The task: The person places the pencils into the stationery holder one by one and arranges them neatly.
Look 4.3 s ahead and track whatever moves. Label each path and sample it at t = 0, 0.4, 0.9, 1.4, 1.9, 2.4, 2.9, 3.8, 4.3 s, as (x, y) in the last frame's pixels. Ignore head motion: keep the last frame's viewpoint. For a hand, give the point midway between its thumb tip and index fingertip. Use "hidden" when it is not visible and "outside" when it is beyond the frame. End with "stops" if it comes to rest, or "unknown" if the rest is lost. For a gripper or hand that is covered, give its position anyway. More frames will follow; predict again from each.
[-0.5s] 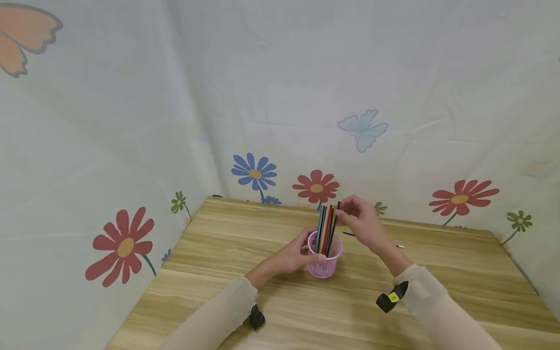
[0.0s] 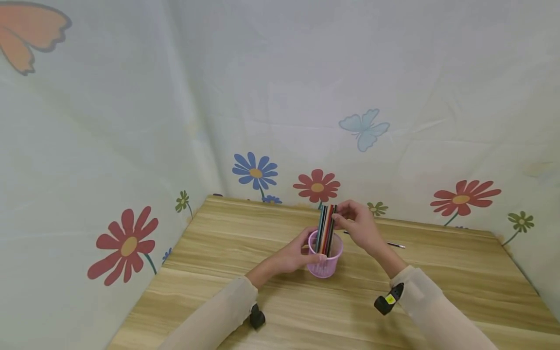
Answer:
dark blue pencil: (374, 239) (374, 239) (374, 239) (374, 239) (374, 239) (376, 246) (380, 253) (377, 242) (374, 219)
right hand: (328, 213) (330, 215) (338, 210) (346, 223) (345, 233) (344, 238) (344, 244) (350, 208) (346, 189)

